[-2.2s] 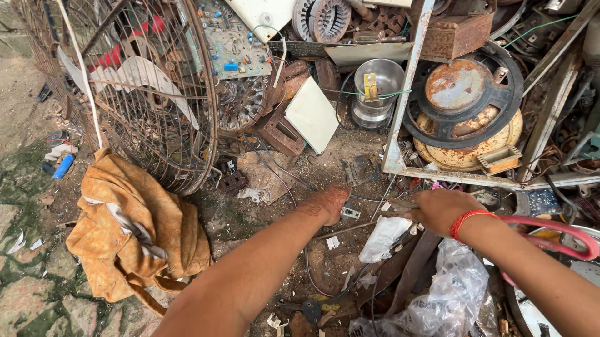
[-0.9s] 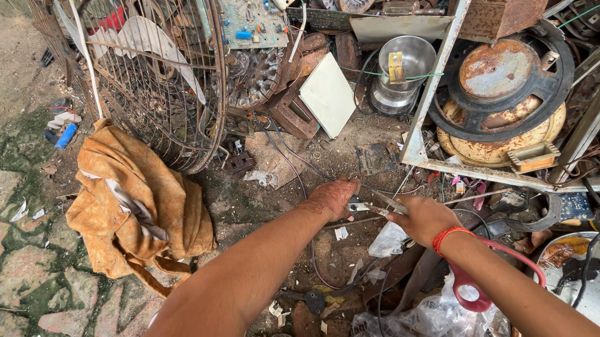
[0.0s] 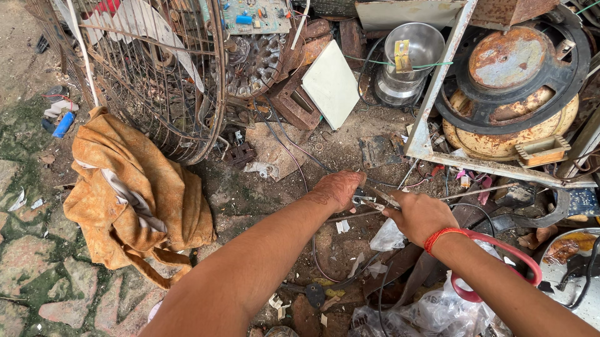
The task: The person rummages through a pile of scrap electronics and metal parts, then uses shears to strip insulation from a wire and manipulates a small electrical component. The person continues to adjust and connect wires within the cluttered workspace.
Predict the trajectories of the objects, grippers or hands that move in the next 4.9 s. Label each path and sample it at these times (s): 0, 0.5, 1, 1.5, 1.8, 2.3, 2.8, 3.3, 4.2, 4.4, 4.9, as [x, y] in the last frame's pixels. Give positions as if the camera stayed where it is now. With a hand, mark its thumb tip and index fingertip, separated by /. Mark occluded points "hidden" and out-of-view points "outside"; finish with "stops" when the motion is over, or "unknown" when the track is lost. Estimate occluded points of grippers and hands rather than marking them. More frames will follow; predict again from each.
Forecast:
pink-handled scissors: [442, 238] [442, 238] [452, 230] [457, 205] [450, 201] [447, 202] [443, 201] [440, 219] [438, 220] [434, 214] [447, 202]
left hand: [352, 207]/[358, 186] [353, 207]/[358, 187] [357, 210]/[359, 186] [356, 208]/[356, 184] [352, 206]/[349, 186] [354, 204]/[349, 183] [356, 205]/[346, 188] [355, 206]/[342, 193] [400, 169]/[393, 172] [405, 162]/[396, 159] [411, 190]/[396, 193]
right hand: [386, 213]/[393, 198] [386, 213]/[393, 198] [393, 208]/[393, 203] [384, 199]/[397, 190] [376, 199]/[390, 186] [377, 196]/[388, 187] [381, 190]/[383, 190] [375, 203]/[387, 202] [404, 178]/[411, 188] [411, 169]/[417, 179] [436, 159]/[446, 168]

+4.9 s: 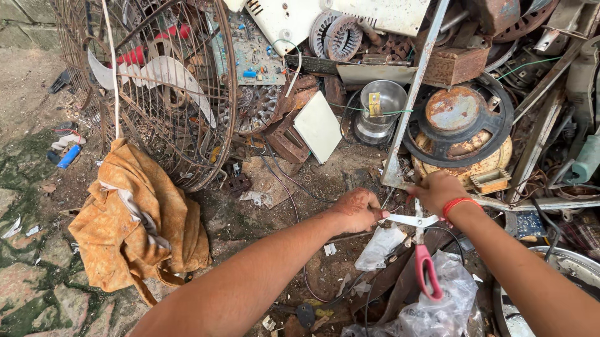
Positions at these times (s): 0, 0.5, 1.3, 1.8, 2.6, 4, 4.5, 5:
pink-handled scissors: [419, 223] [398, 181] [413, 183] [411, 229] [396, 231] [388, 218] [391, 209] [382, 210]
left hand: [388, 212]/[376, 216] [356, 174]/[352, 180] [377, 209]/[372, 215] [334, 227]/[327, 212] [338, 229]/[334, 216] stops
right hand: [407, 187]/[417, 196] [422, 184]/[405, 199] [401, 160]/[394, 168] [378, 217]/[395, 230] [367, 226]/[387, 237] [361, 219]/[371, 214] [364, 216]/[375, 211] [369, 218]/[372, 222]

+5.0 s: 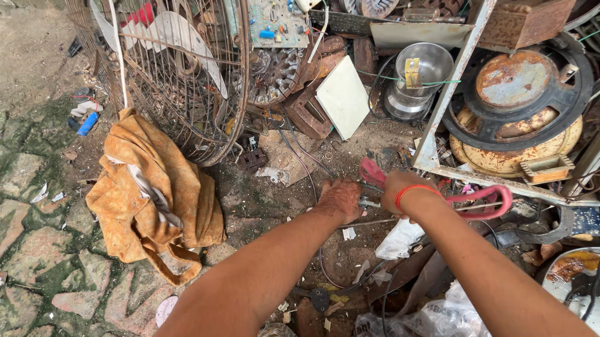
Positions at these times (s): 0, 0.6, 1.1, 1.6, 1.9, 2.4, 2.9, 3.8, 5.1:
pink-handled scissors: [412, 195] [458, 220] [496, 223] [497, 238] [491, 235] outside outside outside [503, 200]
narrow metal strip component: [367, 202] [366, 203] [365, 202] [372, 205] [379, 206] hidden hidden hidden hidden
left hand: [363, 215]/[359, 193] [347, 198]/[350, 191] [319, 219]/[324, 212] [348, 212]/[355, 210] [364, 214]/[368, 209] [378, 222]/[400, 210] [369, 215]/[383, 193] [363, 204]/[359, 205] [347, 216]/[352, 215]
right hand: [396, 204]/[399, 208] [423, 211]/[439, 221] [474, 229]/[476, 232] [466, 243]/[479, 249] [474, 245]/[469, 236] [571, 239]/[586, 238] outside outside [462, 199]/[464, 191]

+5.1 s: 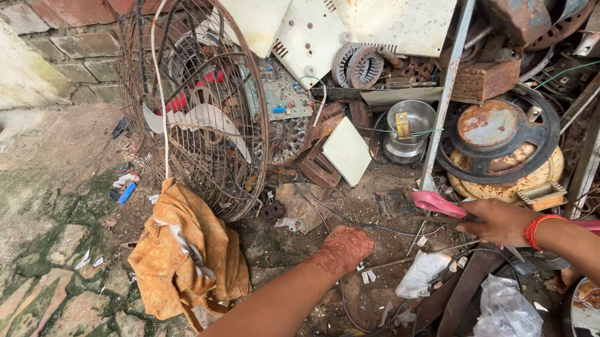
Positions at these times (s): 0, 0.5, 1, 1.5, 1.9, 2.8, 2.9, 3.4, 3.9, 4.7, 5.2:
pink-handled scissors: [487, 225] [502, 235] [476, 245] [461, 246] [462, 247] [479, 252] stops
dark brown socket block: [272, 212] [272, 212] [272, 212] [269, 194] [270, 194] [385, 212] [422, 205] [448, 193] [439, 183] [434, 179] [444, 178]
left hand: [356, 254]/[360, 253] [370, 244]/[371, 246] [306, 218]/[308, 219] [268, 212]/[271, 207] [269, 215]/[272, 206] [381, 221]/[375, 211] [415, 218]/[407, 206] [438, 205]/[433, 191] [417, 194]/[426, 179] [418, 195]/[412, 177] [421, 203]/[422, 181]
right hand: [458, 228]/[460, 221] [466, 238]/[481, 240] [457, 248]/[461, 247] [450, 246]/[450, 243] [452, 245]/[451, 244] [429, 228]/[423, 201] [431, 217]/[424, 192] [444, 198]/[434, 187] [440, 181]/[435, 173] [425, 194]/[439, 175] [432, 195]/[446, 170]

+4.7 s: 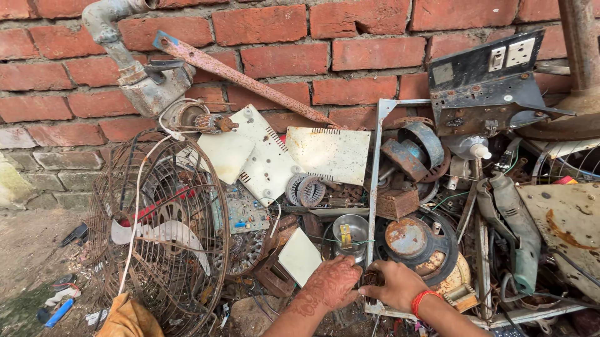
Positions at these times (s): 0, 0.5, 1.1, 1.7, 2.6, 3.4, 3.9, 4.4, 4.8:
dark brown socket block: [368, 279] [376, 278] [383, 283] [348, 265] [341, 280] [342, 282] [351, 249] stops
left hand: [359, 294]/[353, 277] [361, 302]/[361, 281] [372, 305]/[365, 284] [348, 278]/[342, 265] [337, 285]/[334, 272] [337, 286]/[334, 275] [350, 260]/[345, 244] [352, 259]/[349, 241] [352, 258]/[349, 241]
right hand: [363, 292]/[374, 275] [368, 293]/[379, 271] [374, 294]/[385, 279] [425, 225]/[417, 219] [435, 214]/[432, 202] [429, 207]/[435, 198] [426, 214]/[423, 207] [421, 213]/[421, 209] [431, 203]/[435, 205]

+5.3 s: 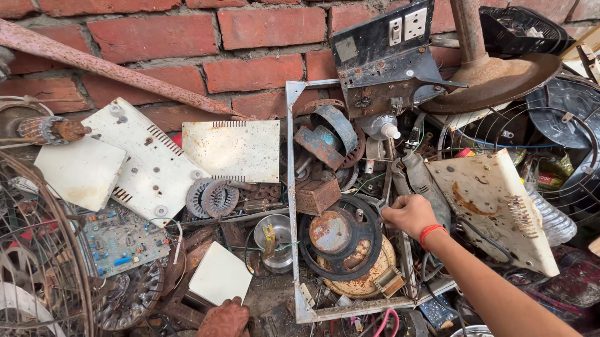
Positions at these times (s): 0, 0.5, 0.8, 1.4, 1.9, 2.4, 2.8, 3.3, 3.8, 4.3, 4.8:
dark brown socket block: [250, 323] outside outside outside stops
small grey metal bracket: [380, 206] [349, 270] [316, 331] outside outside outside outside outside outside outside outside
left hand: [242, 336]/[238, 322] outside outside outside outside outside outside outside stops
right hand: [383, 212]/[389, 219] [357, 264]/[347, 261] [320, 330]/[318, 321] outside outside outside outside outside outside outside outside

